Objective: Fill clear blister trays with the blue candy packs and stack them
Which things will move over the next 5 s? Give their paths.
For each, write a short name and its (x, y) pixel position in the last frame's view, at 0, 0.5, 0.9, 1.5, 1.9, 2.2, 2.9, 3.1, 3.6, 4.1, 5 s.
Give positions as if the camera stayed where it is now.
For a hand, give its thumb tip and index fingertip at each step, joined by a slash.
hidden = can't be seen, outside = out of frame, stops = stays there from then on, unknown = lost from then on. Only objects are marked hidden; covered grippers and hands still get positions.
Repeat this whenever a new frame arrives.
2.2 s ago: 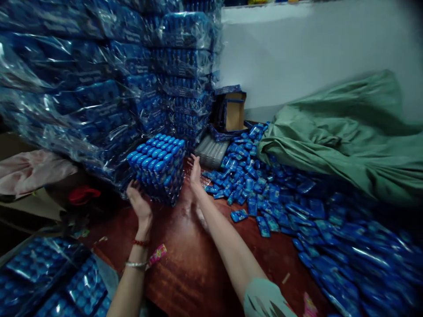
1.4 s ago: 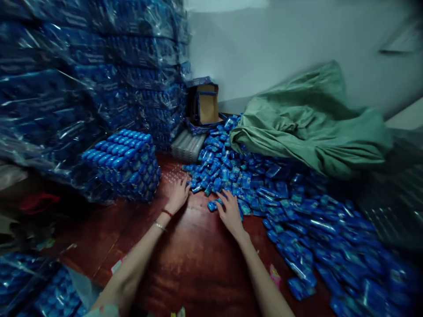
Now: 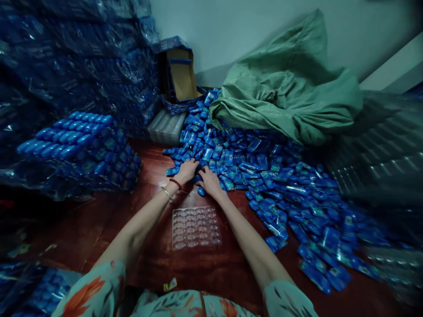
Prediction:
blue candy pack: hidden (178, 191) (177, 195) (175, 198) (177, 213) (185, 210) hidden hidden hidden hidden (200, 217)
blue candy pack: hidden (222, 209) (226, 216) (218, 214) (216, 216) (207, 222) (204, 226) (210, 213) (201, 208) (205, 212) (211, 221)
left hand: (194, 168)/(198, 167) (176, 186)/(178, 183) (176, 189)/(178, 183) (173, 199)/(175, 193) (176, 216)/(178, 213) (183, 214)/(185, 209) (182, 213)/(190, 214) (183, 213)/(193, 209) (182, 215)/(195, 206) (188, 218)/(201, 207) (181, 201)/(184, 192)
right hand: (196, 180)/(196, 175) (227, 203)/(226, 204) (227, 219)/(229, 208) (224, 210)/(224, 217) (223, 218)/(221, 211) (212, 228)/(210, 221) (209, 233)/(206, 223) (214, 219)/(211, 212) (209, 209)/(208, 209) (204, 213)/(199, 212) (240, 220)/(236, 209)

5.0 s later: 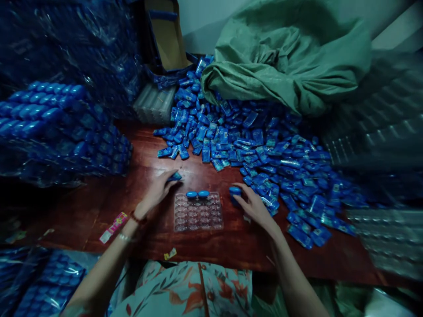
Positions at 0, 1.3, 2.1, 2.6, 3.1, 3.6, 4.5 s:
blue candy pack: (174, 177) (188, 205) (192, 203) (195, 201) stops
blue candy pack: (235, 190) (208, 207) stops
blue candy pack: hidden hidden hidden hidden (215, 176) (219, 184) (239, 188)
left hand: (176, 181)/(178, 172) (176, 217)/(185, 209) (197, 207)/(202, 204) (186, 166)/(189, 160) (204, 158)/(204, 149) (206, 164)/(212, 161) (219, 158)/(219, 158)
right hand: (235, 194)/(231, 185) (220, 221)/(212, 213) (208, 210)/(201, 205) (223, 165)/(221, 161) (215, 183)/(219, 164) (230, 186)/(228, 179) (237, 195)/(238, 186)

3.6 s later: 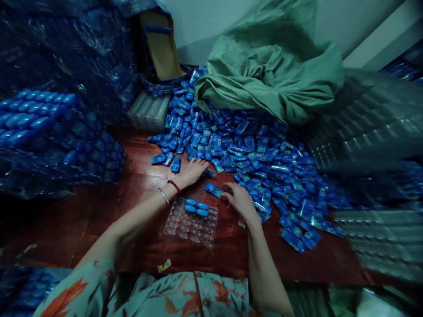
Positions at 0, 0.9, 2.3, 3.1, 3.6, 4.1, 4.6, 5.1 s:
blue candy pack: (214, 190) (233, 194) hidden (205, 216) stops
blue candy pack: hidden hidden (177, 164) (176, 163) (161, 212) (171, 214) (182, 217) (192, 219)
blue candy pack: hidden hidden (205, 175) (201, 176) (230, 213) (206, 229) (205, 226) (205, 222)
left hand: (201, 170)/(207, 168) (213, 165)/(214, 165) (190, 230)/(198, 227) (184, 170)/(180, 159) (157, 217)/(163, 206) (181, 232)/(192, 223) (188, 231)/(198, 221) (194, 166)/(197, 164)
right hand: (224, 192)/(222, 185) (232, 201)/(232, 192) (203, 224)/(199, 221) (214, 182)/(201, 172) (230, 215)/(229, 207) (212, 232)/(203, 225) (204, 234)/(202, 220) (212, 168)/(206, 161)

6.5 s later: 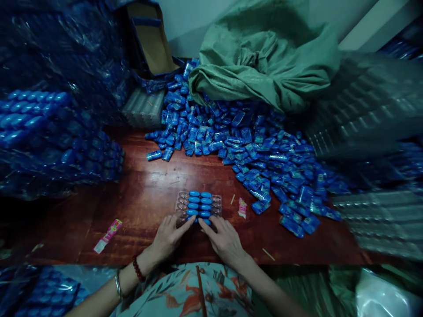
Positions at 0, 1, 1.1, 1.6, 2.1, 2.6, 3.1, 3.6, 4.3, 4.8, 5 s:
blue candy pack: hidden hidden hidden (253, 204) (264, 207) (219, 252) (189, 229) (189, 226) (189, 223) stops
blue candy pack: hidden hidden hidden hidden (263, 182) (277, 215) (205, 232) (204, 229) (202, 225) stops
blue candy pack: (155, 155) (155, 155) (155, 155) (155, 155) (155, 155) (155, 155) (155, 155) (155, 155) (163, 169) (172, 183) (181, 186)
blue candy pack: hidden hidden hidden hidden hidden (246, 205) (246, 205) (246, 205) (243, 202) (223, 198) (218, 197)
left hand: (181, 227)/(194, 217) (251, 206)/(258, 196) (253, 203)/(256, 198) (248, 201)/(253, 198) (262, 198)/(260, 193) (213, 253)/(218, 241) (179, 234)/(189, 225) (183, 234)/(198, 224) (156, 155)/(158, 150) (169, 185)/(167, 177) (179, 189)/(180, 184)
right hand: (209, 229)/(198, 220) (281, 213)/(276, 206) (284, 211)/(279, 205) (284, 193)/(275, 188) (263, 190)/(267, 176) (273, 216)/(273, 211) (217, 240)/(206, 229) (200, 235)/(197, 227) (243, 209)/(231, 199) (229, 203)/(222, 196) (231, 203)/(218, 194)

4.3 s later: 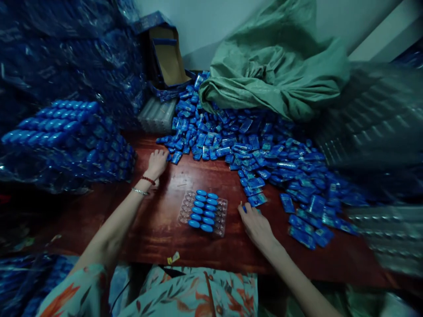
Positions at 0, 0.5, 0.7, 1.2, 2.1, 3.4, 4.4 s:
blue candy pack: (173, 172) (181, 185) (189, 188) (192, 191) (189, 194) stops
blue candy pack: (250, 209) (229, 203) (224, 202) (223, 199) stops
blue candy pack: (176, 158) (176, 158) (176, 158) (176, 158) (178, 155) (185, 199) (187, 200)
blue candy pack: hidden (257, 198) (257, 198) (257, 198) (254, 201) (221, 207) (222, 204)
left hand: (166, 159)/(168, 154) (178, 186)/(175, 179) (187, 191)/(188, 186) (184, 193)/(191, 194) (180, 157)/(176, 153) (183, 204)/(191, 201) (219, 182)/(226, 179)
right hand: (249, 215)/(237, 205) (235, 208)/(228, 200) (237, 209)/(224, 199) (232, 205)/(218, 199) (254, 205)/(256, 194) (231, 213)/(221, 207) (234, 181)/(232, 176)

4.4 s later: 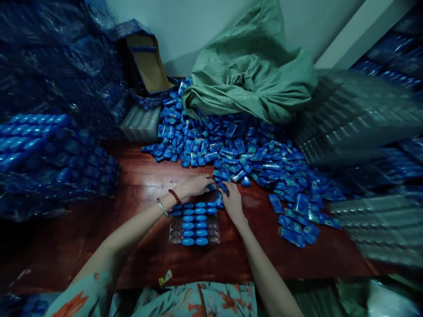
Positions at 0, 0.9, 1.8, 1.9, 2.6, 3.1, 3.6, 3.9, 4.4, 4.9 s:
blue candy pack: (211, 187) (147, 219) (178, 220) (179, 219) (175, 221) stops
blue candy pack: (223, 188) (250, 200) (212, 220) stops
blue candy pack: hidden (217, 180) (217, 180) (217, 180) (217, 172) (151, 186) (173, 234) (173, 232) stops
blue candy pack: hidden (223, 201) (223, 201) (223, 201) (225, 208) (220, 231) (212, 227) stops
left hand: (208, 189)/(215, 185) (142, 221)/(147, 214) (174, 231)/(184, 227) (174, 230)/(184, 224) (216, 181)/(225, 181) (150, 192)/(146, 187) (165, 242)/(173, 230) (170, 240)/(182, 228) (162, 220)/(166, 208) unknown
right hand: (223, 186)/(221, 181) (244, 203)/(245, 198) (218, 225)/(209, 217) (218, 225)/(208, 217) (233, 208)/(223, 201) (227, 237)/(221, 231) (218, 232)/(206, 224) (227, 229)/(226, 212) unknown

